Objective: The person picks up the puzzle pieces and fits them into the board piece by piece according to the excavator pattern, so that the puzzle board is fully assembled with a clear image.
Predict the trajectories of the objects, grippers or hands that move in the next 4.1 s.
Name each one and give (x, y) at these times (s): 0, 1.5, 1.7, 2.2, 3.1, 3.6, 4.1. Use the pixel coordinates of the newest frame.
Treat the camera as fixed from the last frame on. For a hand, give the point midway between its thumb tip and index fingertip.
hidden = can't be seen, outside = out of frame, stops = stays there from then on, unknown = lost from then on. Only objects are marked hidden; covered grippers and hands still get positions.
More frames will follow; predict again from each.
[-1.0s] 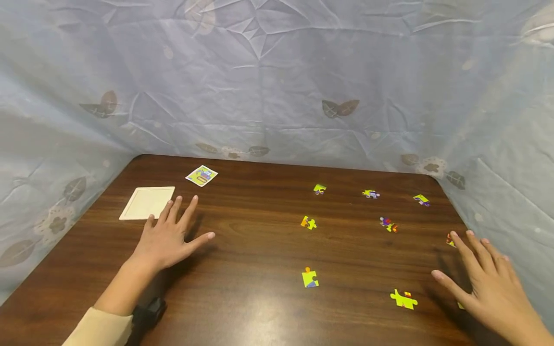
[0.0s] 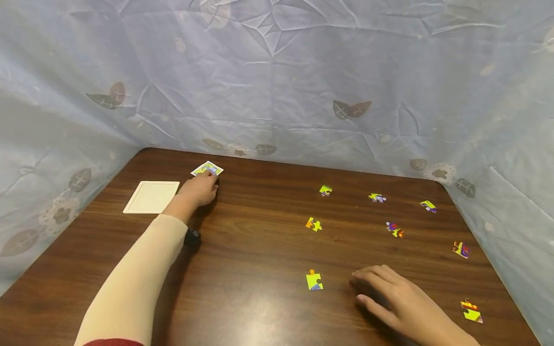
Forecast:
excavator picture card: (207, 170) (258, 177) stops
square wooden puzzle board: (151, 197) (151, 198) (172, 205) (247, 238) (275, 257) (284, 259) (284, 258)
green and blue corner puzzle piece: (314, 281) (314, 281) (314, 281) (314, 281) (316, 280) (305, 276) (279, 269)
left hand: (217, 183) (157, 204) (181, 207) (246, 246) (258, 257) (270, 260) (269, 260)
right hand: (353, 286) (313, 286) (313, 286) (314, 284) (315, 283) (304, 277) (280, 272)

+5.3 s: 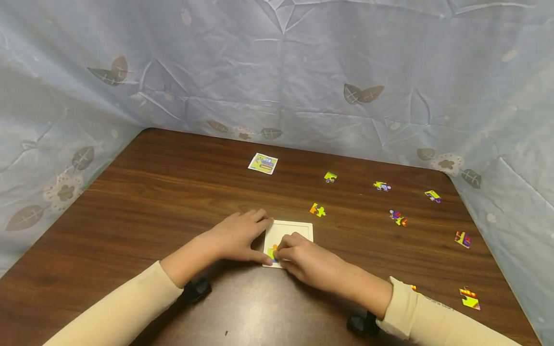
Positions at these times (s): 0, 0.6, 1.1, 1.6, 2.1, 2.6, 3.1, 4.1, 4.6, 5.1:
wide green edge puzzle piece: (413, 288) hidden hidden (408, 291) (408, 290) (390, 278) (313, 259) (287, 257) stops
right hand: (279, 263) (288, 261) (370, 270) (408, 298) (407, 294) (389, 282) (316, 262) (287, 261) stops

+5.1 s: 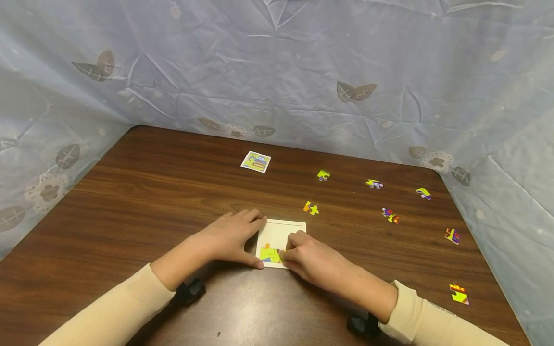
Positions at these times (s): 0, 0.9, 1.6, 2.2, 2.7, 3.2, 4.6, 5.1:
green and red corner puzzle piece: (459, 294) (459, 294) (458, 291) (439, 282) (355, 258) (300, 255) (296, 257) (296, 257)
right hand: (283, 261) (375, 271) (456, 296) (436, 286) (354, 263) (301, 257) (297, 262) (298, 262)

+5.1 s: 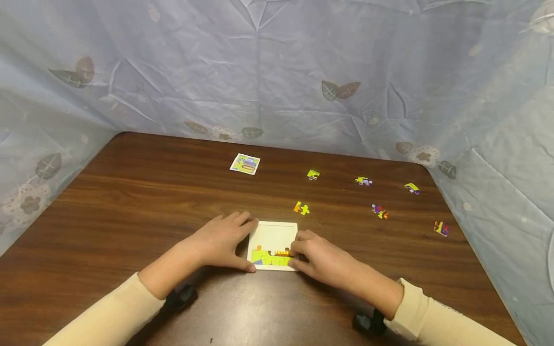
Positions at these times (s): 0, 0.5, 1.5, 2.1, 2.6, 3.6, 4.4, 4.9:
green and orange puzzle piece: (302, 209) (302, 209) (302, 208) (302, 207) (278, 220) (261, 242) stops
right hand: (290, 263) (290, 262) (303, 211) (303, 209) (281, 223) (263, 243) stops

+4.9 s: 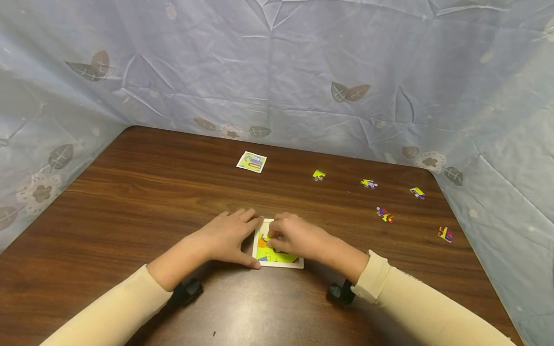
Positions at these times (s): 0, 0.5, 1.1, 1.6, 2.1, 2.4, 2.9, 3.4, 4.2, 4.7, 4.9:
purple, red and yellow puzzle piece: (384, 214) (384, 214) (384, 214) (384, 214) (384, 214) (384, 214) (386, 215) (384, 214) (380, 215) (354, 206) (340, 206)
right hand: (268, 243) (270, 245) (268, 246) (273, 243) (354, 215) (381, 216) (384, 214) (382, 215) (382, 218) (357, 211) (343, 210)

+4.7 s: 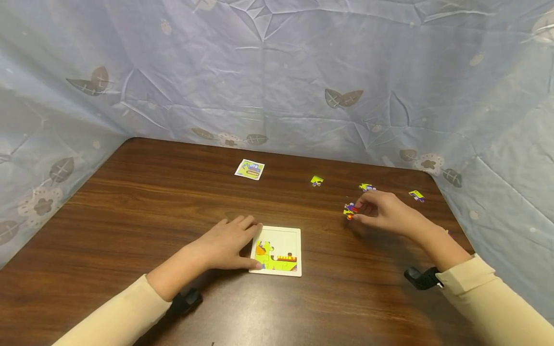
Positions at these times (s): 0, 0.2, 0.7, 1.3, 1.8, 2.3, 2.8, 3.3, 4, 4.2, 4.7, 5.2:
purple, red and yellow puzzle piece: (351, 210) (336, 210) (299, 222) (278, 249) stops
right hand: (355, 215) (340, 215) (304, 225) (281, 247) (281, 249) (283, 250) (282, 253) (281, 249) (275, 250) (275, 251) (274, 250) (280, 249)

